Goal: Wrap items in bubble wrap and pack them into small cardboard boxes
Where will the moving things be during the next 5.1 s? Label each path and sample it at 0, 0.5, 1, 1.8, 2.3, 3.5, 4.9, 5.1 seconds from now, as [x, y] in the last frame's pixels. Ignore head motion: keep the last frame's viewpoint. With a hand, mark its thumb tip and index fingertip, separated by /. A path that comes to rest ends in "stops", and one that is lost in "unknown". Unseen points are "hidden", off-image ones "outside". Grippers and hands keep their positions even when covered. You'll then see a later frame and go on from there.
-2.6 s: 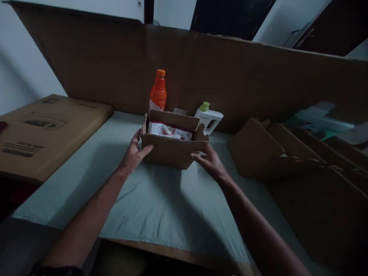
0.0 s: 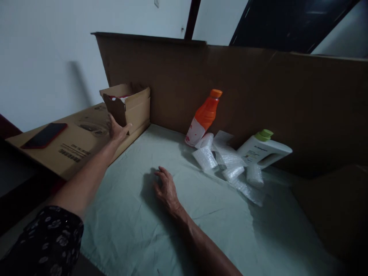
small cardboard box with red-and-white packets: [128, 107] [134, 116] stops
small cardboard box with a white carton: [333, 215] [333, 215] [352, 213] outside [206, 184] hidden [298, 226] [298, 226]
strip of bubble wrap: [255, 174] [255, 174] [255, 174] [255, 174] hidden [255, 183] [267, 262] [267, 263]
left hand: [136, 129]/[117, 117] [159, 204]/[156, 180] [166, 227]/[160, 197] outside [209, 221]/[192, 193] unknown
right hand: [156, 186]/[153, 175] [161, 193]/[165, 175] outside unknown

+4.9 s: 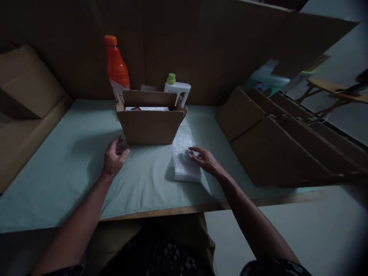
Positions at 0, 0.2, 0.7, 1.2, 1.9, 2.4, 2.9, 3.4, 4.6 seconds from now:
strip of bubble wrap: [185, 157] [186, 159] [179, 164] [145, 184] [149, 185] [154, 184] [157, 179] [156, 180] [159, 191]
left hand: [129, 150]/[122, 137] [131, 147]/[125, 137] [153, 170]/[142, 151] [144, 188]/[143, 180] [137, 193]/[144, 181] [141, 206]/[143, 192] [139, 135]/[141, 134] [143, 197]/[145, 174] [153, 213]/[154, 214]
right hand: [189, 154]/[188, 149] [195, 163]/[195, 157] [185, 170]/[183, 163] [155, 183]/[147, 163] [159, 164]/[159, 160] [161, 190]/[162, 190] [160, 183]/[159, 183] [157, 190]/[155, 190] [161, 167]/[157, 162]

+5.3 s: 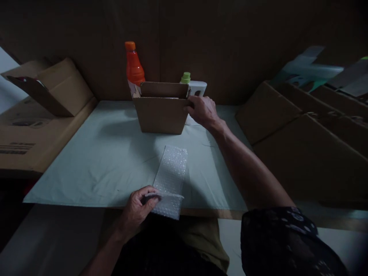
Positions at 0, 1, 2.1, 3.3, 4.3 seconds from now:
strip of bubble wrap: [170, 182] [170, 178] [163, 181] [158, 187] [176, 183]
left hand: [159, 197]/[159, 199] [160, 192]/[159, 175] [153, 196]/[156, 184] [159, 198]/[161, 189] [167, 191]/[175, 176]
right hand: [187, 108]/[188, 106] [171, 221]/[168, 206] [172, 204]/[169, 192] [167, 199]/[166, 189] [180, 184]/[178, 179]

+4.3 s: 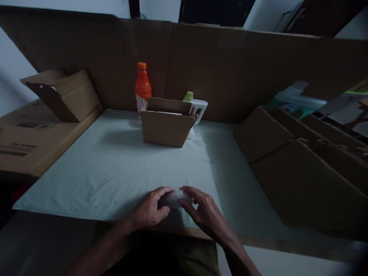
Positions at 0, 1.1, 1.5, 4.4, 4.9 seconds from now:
small cardboard box with a white carton: [168, 123] [171, 122] [170, 121] [24, 117] [65, 122]
left hand: [166, 206]/[174, 190] [159, 120]/[166, 116] [160, 120]/[166, 115] [41, 140]/outside unknown
right hand: [180, 199]/[177, 194] [196, 119]/[184, 121] [191, 120]/[185, 121] [113, 164]/[107, 155] [105, 178]/[104, 172]

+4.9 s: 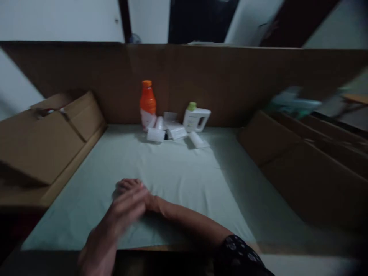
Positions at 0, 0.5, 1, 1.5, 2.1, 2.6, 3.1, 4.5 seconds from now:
small cardboard box with red packets: [313, 184] [313, 184] [357, 201] [231, 200] [174, 167] [170, 158] [172, 156] [184, 136]
strip of bubble wrap: [197, 140] [197, 140] [197, 140] [197, 140] [197, 140] [199, 144] [230, 168] [189, 199]
right hand: [120, 199]/[118, 194] [164, 217]/[162, 201] [356, 191]/outside [295, 241]/[280, 227] [209, 199]/[203, 174] [200, 146]/[201, 140] [208, 185]/[208, 165] [214, 196]/[211, 187]

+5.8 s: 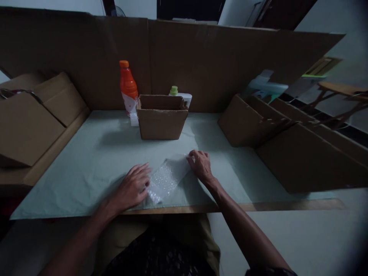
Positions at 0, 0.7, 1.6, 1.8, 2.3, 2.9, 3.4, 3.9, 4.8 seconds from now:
strip of bubble wrap: [168, 179] [166, 174] [166, 172] [165, 170] [164, 176] [162, 172] [163, 184] [185, 153] [161, 118]
left hand: [144, 189]/[149, 189] [158, 191]/[161, 180] [155, 190]/[158, 181] [156, 187]/[156, 176] [154, 185]/[155, 176] [153, 178]/[150, 169] [161, 186]/[160, 178] [152, 121]/[152, 107] [148, 124]/[154, 121]
right hand: [188, 157]/[186, 157] [182, 200]/[181, 183] [178, 197]/[176, 190] [172, 196]/[168, 189] [172, 197]/[167, 188] [169, 185]/[165, 179] [170, 189]/[170, 180] [193, 158]/[193, 159] [168, 120]/[165, 122]

